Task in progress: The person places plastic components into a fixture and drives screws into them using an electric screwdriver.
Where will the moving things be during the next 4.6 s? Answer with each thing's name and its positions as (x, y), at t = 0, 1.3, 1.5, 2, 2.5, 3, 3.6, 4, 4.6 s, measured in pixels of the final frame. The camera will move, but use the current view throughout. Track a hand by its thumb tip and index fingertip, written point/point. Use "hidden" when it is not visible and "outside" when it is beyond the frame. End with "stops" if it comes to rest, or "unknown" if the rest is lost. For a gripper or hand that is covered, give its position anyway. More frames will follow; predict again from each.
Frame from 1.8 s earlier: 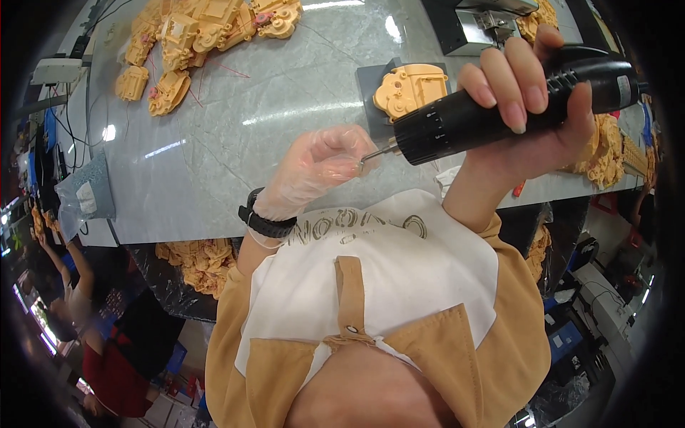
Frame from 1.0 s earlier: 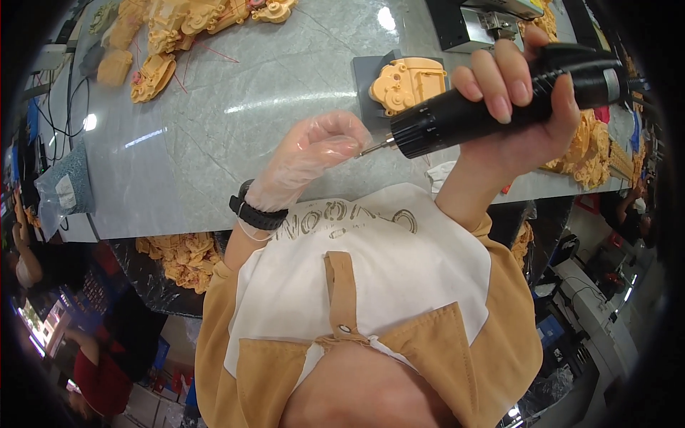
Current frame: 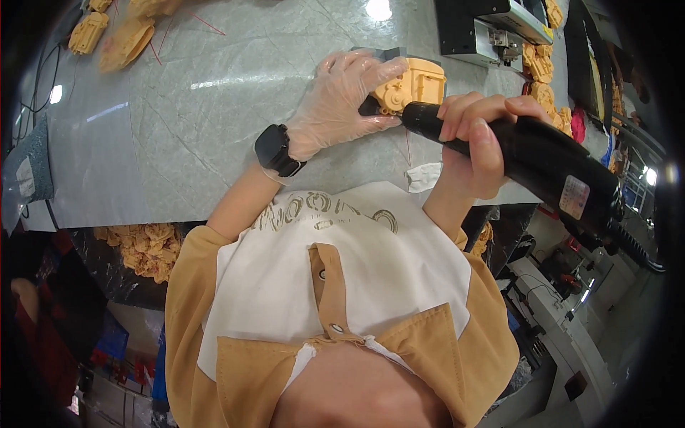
black electric screwdriver: (514, 148) (528, 163) (538, 164) (529, 170) (531, 168) (527, 164) (526, 156) (543, 88) (522, 54)
left hand: (393, 122)/(404, 67) (376, 110)/(392, 62) (379, 114)/(394, 65) (403, 145)/(412, 126) (399, 140)/(401, 129) (400, 137)/(397, 121) (400, 139)/(401, 123) (391, 114)/(381, 48) (389, 114)/(377, 55)
right hand: (477, 122)/(520, 97) (517, 137)/(533, 138) (542, 150)/(559, 147) (572, 204)/(595, 170) (566, 194)/(591, 158) (554, 185)/(586, 145) (564, 177)/(588, 141) (531, 67)/(551, 47) (474, 28)/(502, 7)

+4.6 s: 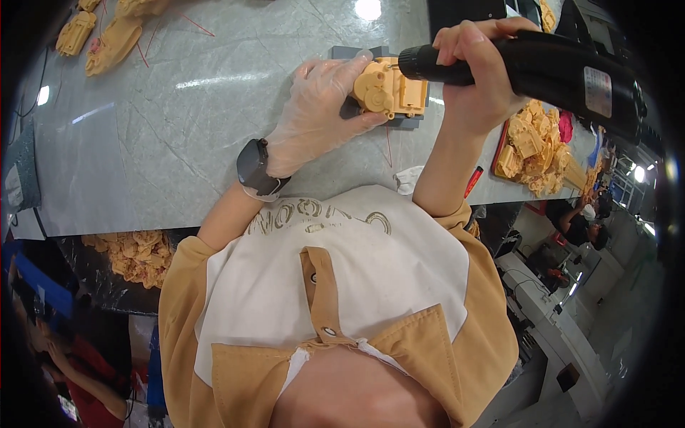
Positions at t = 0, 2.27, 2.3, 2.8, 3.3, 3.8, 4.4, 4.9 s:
black electric screwdriver: (519, 66) (520, 158) (522, 159) (521, 180) (516, 190) (515, 188) (532, 205) (525, 181)
orange plastic housing: (112, 46) (112, 46) (112, 46) (360, 82) (408, 81) (400, 82) stops
left hand: (379, 118)/(369, 60) (79, 207)/(70, 177) (91, 124)/(77, 94) (324, 81)/(333, 44) (387, 84)/(413, 59) (386, 75)/(377, 43) (385, 69)/(413, 42) (407, 116)/(419, 63)
right hand: (472, 38)/(502, 18) (522, 139)/(534, 126) (524, 145)/(538, 133) (525, 167)/(538, 160) (523, 179)/(533, 169) (523, 177)/(533, 169) (537, 183)/(549, 187) (526, 156)/(536, 164)

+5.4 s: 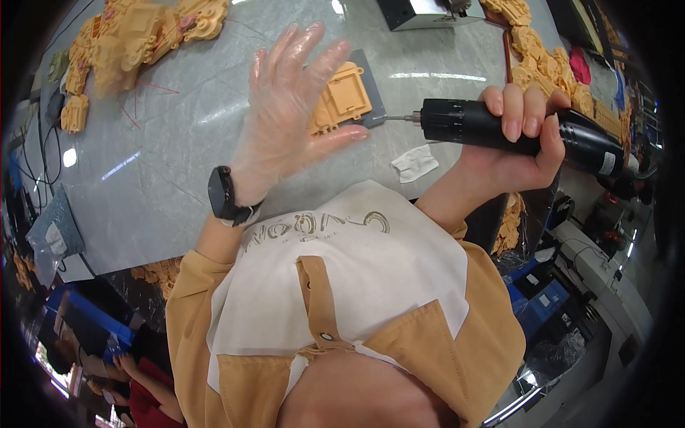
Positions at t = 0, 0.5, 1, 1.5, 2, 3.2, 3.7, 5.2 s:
black electric screwdriver: (519, 128) (490, 100) (578, 23) (611, 46) (572, 125) (567, 59) (540, 9) (450, 102)
orange plastic housing: (335, 100) (335, 100) (335, 100) (335, 100) (335, 100) (335, 100) (335, 100) (317, 101)
left hand: (359, 127)/(343, 52) (339, 134)/(327, 116) (309, 103)/(315, 93) outside (390, 51)/outside (277, 148)/(240, 86) (282, 155)/(240, 89) (338, 144)/(292, 65)
right hand: (555, 131)/(573, 96) (536, 90)/(547, 46) unknown

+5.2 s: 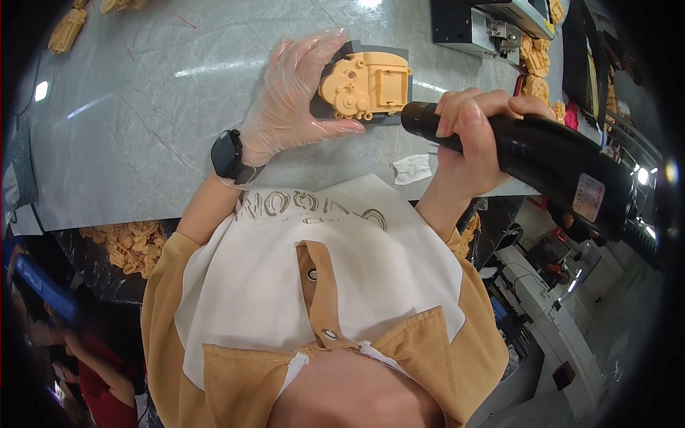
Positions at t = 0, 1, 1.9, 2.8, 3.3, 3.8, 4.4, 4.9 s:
black electric screwdriver: (512, 141) (576, 85) (486, 154) (507, 250) (490, 374) (595, 109) (524, 136) (510, 59)
left hand: (357, 132)/(348, 39) (356, 127)/(357, 52) (348, 119)/(364, 55) (359, 122)/(375, 60) (356, 123)/(367, 60) (358, 128)/(368, 62) (358, 121)/(360, 47) (354, 120)/(349, 53)
right hand: (467, 104)/(519, 88) (566, 62)/(588, 70) (443, 122)/(514, 84) (505, 326)/(579, 334) outside (601, 81)/(614, 101) (506, 93)/(556, 69) (447, 5)/outside

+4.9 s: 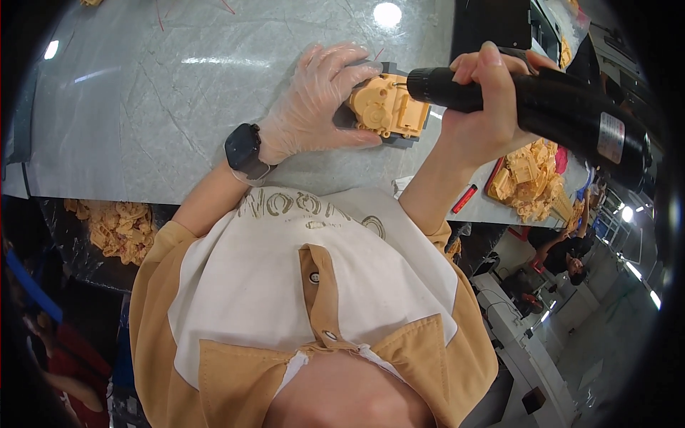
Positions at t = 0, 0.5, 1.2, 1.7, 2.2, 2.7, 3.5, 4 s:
black electric screwdriver: (524, 102) (511, 83) (517, 340) (499, 375) (488, 387) (502, 299) (511, 219) (504, 195)
orange plastic housing: (389, 106) (387, 105) (397, 104) (397, 138) (90, 244) hidden hidden hidden
orange plastic housing: outside outside outside outside outside outside (372, 111) (349, 89)
left hand: (367, 133)/(377, 70) (367, 131)/(374, 71) (386, 100)/(379, 59) (404, 143)/(392, 89) (86, 246)/(83, 228) unknown
right hand: (483, 49)/(529, 47) (458, 35)/(496, 42) (517, 409)/(547, 409) outside outside (501, 328)/(536, 322) (515, 203)/(536, 196) (502, 177)/(526, 167)

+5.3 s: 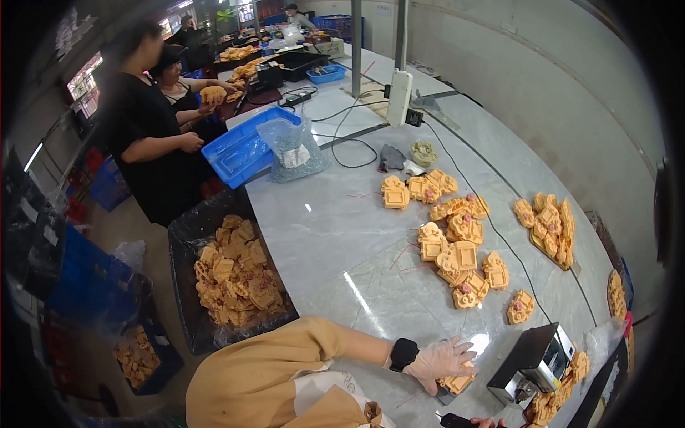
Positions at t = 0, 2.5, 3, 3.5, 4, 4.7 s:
black electric screwdriver: (462, 423) (525, 416) (537, 424) (545, 425) (563, 412) (535, 418)
left hand: (432, 392)/(477, 366) (448, 383)/(466, 365) (453, 395)/(474, 368) (455, 400)/(473, 373) (436, 336)/(445, 328) (434, 371)/(456, 340)
right hand: (491, 419)/(485, 424) (507, 408)/(501, 403) (548, 410)/(558, 407) (559, 410)/(564, 407) (569, 392)/(579, 393) (537, 404)/(552, 400)

